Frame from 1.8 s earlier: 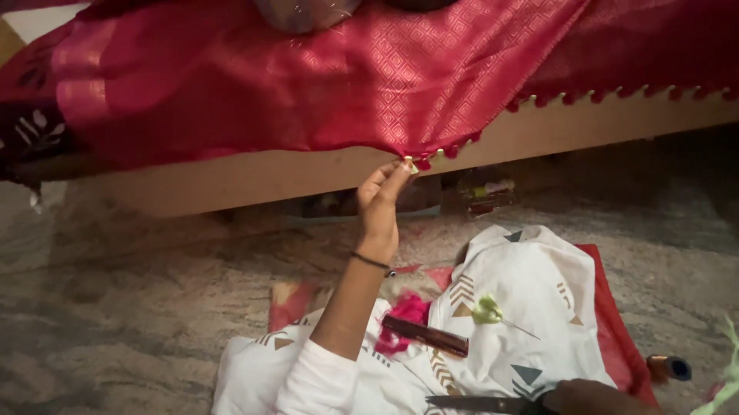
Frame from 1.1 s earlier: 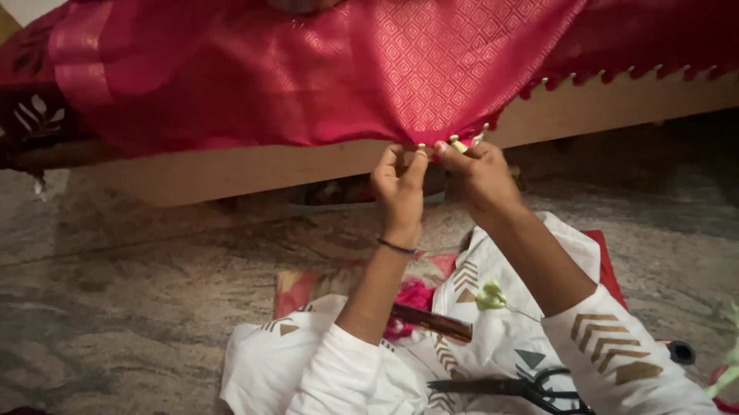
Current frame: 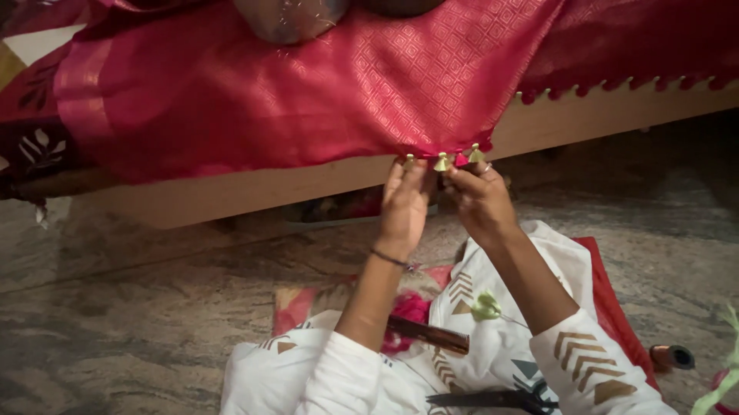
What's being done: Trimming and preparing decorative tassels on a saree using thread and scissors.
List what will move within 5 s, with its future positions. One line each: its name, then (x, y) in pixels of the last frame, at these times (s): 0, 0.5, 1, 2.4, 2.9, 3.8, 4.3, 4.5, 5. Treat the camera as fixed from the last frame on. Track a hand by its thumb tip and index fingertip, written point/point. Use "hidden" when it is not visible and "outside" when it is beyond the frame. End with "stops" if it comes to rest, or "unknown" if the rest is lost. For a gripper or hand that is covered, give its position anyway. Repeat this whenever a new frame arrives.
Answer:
brown comb: (427, 334) (427, 334) (427, 334) (512, 346) (495, 352) stops
pink thread bundle with needle: (408, 311) (408, 311) (408, 311) (431, 287) (428, 285) (428, 252) (431, 258) (416, 261) (380, 280)
red silk saree with tassels: (346, 85) (367, 87) (377, 84) hidden (356, 102) stops
left hand: (416, 165)/(419, 148) (390, 165)/(433, 152) (434, 163)/(440, 156) (424, 306)/(417, 293) (420, 295)/(417, 291) (431, 258)/(425, 250) (406, 245)/(403, 240) (376, 245)/(371, 251) (361, 240)/(353, 246)
right hand: (454, 171)/(457, 161) (457, 161)/(464, 143) (575, 261)/(574, 249) (548, 346)/(540, 337) (523, 336)/(518, 321) (447, 272)/(448, 275) (457, 265)/(450, 256) (462, 249)/(456, 240) (411, 286)/(410, 274)

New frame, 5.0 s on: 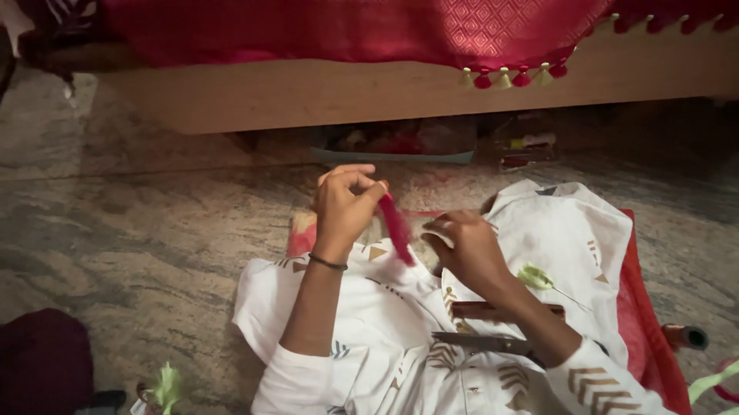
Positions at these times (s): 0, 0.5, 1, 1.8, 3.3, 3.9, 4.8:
brown comb: (499, 311) (499, 311) (499, 311) (499, 311) hidden (578, 251) (645, 220)
pink thread bundle with needle: (396, 227) (434, 225) (457, 225) (471, 234) (612, 228) (566, 254) (539, 262)
left hand: (380, 186)/(371, 192) (402, 195)/(413, 196) (430, 250)/(436, 209) (446, 189)/(452, 185) (541, 276)/(546, 279) (504, 285)/(514, 279) (464, 286)/(473, 280)
right hand: (427, 239)/(427, 227) (436, 203)/(429, 192) (487, 108)/(485, 84) (551, 223)/(556, 214) (588, 276)/(584, 265) (576, 265)/(568, 250) (637, 229)/(636, 230)

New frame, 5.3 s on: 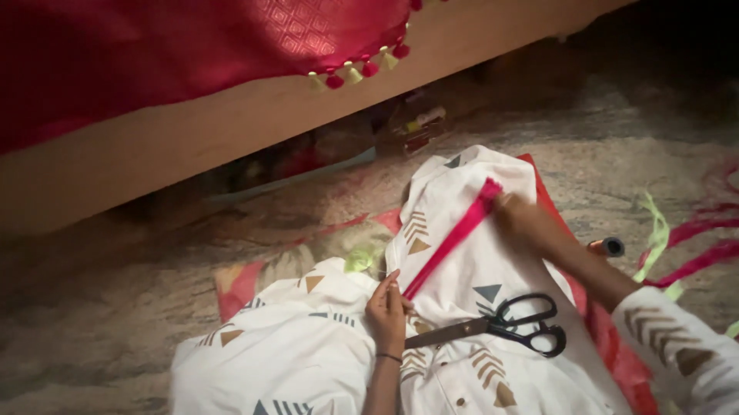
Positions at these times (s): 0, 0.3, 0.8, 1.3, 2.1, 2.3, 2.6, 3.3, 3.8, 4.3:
brown comb: (516, 189) (513, 197) (503, 190) (504, 191) (505, 194) (499, 196) (490, 198) hidden hidden (494, 185)
pink thread bundle with needle: (457, 234) (458, 235) (457, 236) (442, 237) (449, 235) stops
right hand: (499, 209)/(502, 208) (512, 199)/(513, 186) (505, 190)/(512, 190) (460, 231)/(454, 230) (505, 193)/(499, 178) (487, 204)/(478, 187) (487, 199)/(489, 191) (493, 223)/(493, 218) (469, 250)/(458, 234) (507, 199)/(509, 182)

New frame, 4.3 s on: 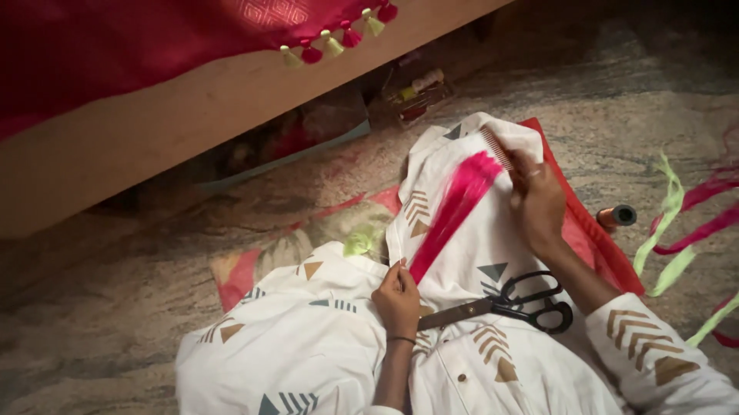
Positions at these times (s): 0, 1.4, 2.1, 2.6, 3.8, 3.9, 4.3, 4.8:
brown comb: (503, 159) hidden (207, 400) stops
pink thread bundle with needle: (455, 212) (408, 214) (312, 176) (315, 178) hidden hidden (293, 179) (303, 178)
red silk saree with tassels: (202, 30) (202, 30) (147, 43) (142, 47) (143, 46) (149, 46) (136, 53) (153, 52)
left hand: (403, 269)/(404, 260) (369, 196)/(368, 189) (262, 127)/(268, 134) (257, 126)/(264, 131) (241, 84)/(272, 136) (246, 87)/(274, 137) (272, 125)/(262, 93) (283, 113)/(288, 99)
right hand: (518, 172)/(520, 153) (394, 183)/(392, 177) (308, 151)/(303, 147) (302, 146)/(295, 141) (292, 105)/(278, 120) (296, 107)/(282, 120) (287, 92)/(286, 102) (275, 83)/(256, 81)

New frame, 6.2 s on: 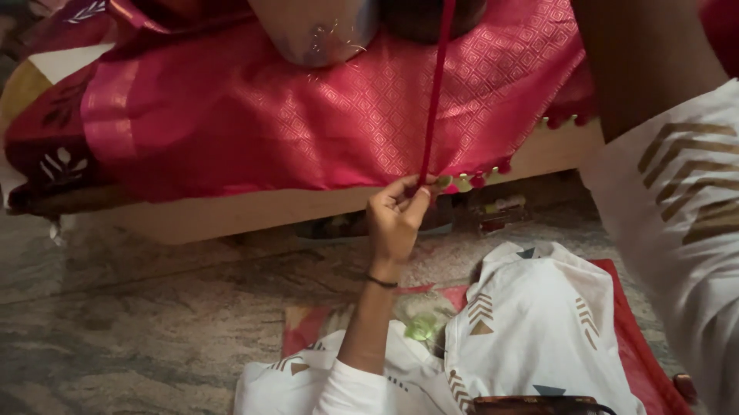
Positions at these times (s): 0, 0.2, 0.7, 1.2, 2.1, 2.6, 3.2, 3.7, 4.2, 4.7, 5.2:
brown comb: (535, 405) (535, 405) (535, 405) (535, 405) (496, 347) (444, 199) (456, 202) (490, 221) (502, 231) (478, 384) (478, 384)
pink thread bundle with needle: (435, 98) (435, 100) (425, 247) (416, 207) (416, 202) (432, 227) (413, 207) (426, 223) (421, 217) (433, 234) (418, 231)
red silk saree with tassels: (358, 118) (353, 113) (349, 107) (352, 107) (355, 106) (354, 99) (351, 102) (357, 107) (354, 111) (368, 114) (352, 113)
left hand: (420, 188)/(432, 177) (417, 187)/(419, 170) (410, 187)/(398, 195) (405, 195)/(393, 194) (414, 165)/(421, 167) (410, 168)/(417, 171) (409, 173)/(416, 177) (417, 177)/(423, 187) (417, 182)/(426, 192) (432, 207)/(433, 203) (423, 193)/(433, 195)

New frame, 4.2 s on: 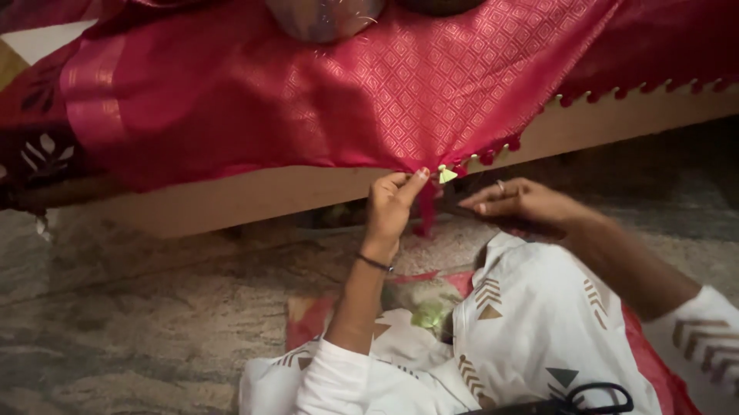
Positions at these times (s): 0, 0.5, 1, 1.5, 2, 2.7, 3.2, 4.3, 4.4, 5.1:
brown comb: (514, 221) (494, 378) stops
pink thread bundle with needle: (427, 207) (439, 225) (424, 222) hidden hidden hidden (431, 226) (426, 219) (419, 219) hidden
red silk saree with tassels: (358, 98) (373, 101) (356, 100) (360, 93) (353, 93) (355, 91) (365, 95) (361, 100) (361, 100) (356, 89)
thin gold thread piece: hidden hidden hidden (376, 12) (391, 33) hidden hidden (432, 179) (430, 180) hidden
left hand: (423, 171)/(432, 182) (439, 197)/(440, 192) (429, 183)/(440, 185) (429, 179)/(433, 178) (427, 178)/(430, 176) (421, 177)/(423, 177) (421, 172)/(423, 172) (417, 183)/(428, 180) (417, 184)/(428, 182) (424, 187)/(417, 176)
right hand: (483, 214)/(471, 212) (453, 188)/(442, 181) (433, 194)/(421, 188) (395, 9)/outside outside (542, 225)/(529, 211) outside (441, 183)/(437, 180) (441, 181)/(435, 175) (390, 178)/(393, 171)

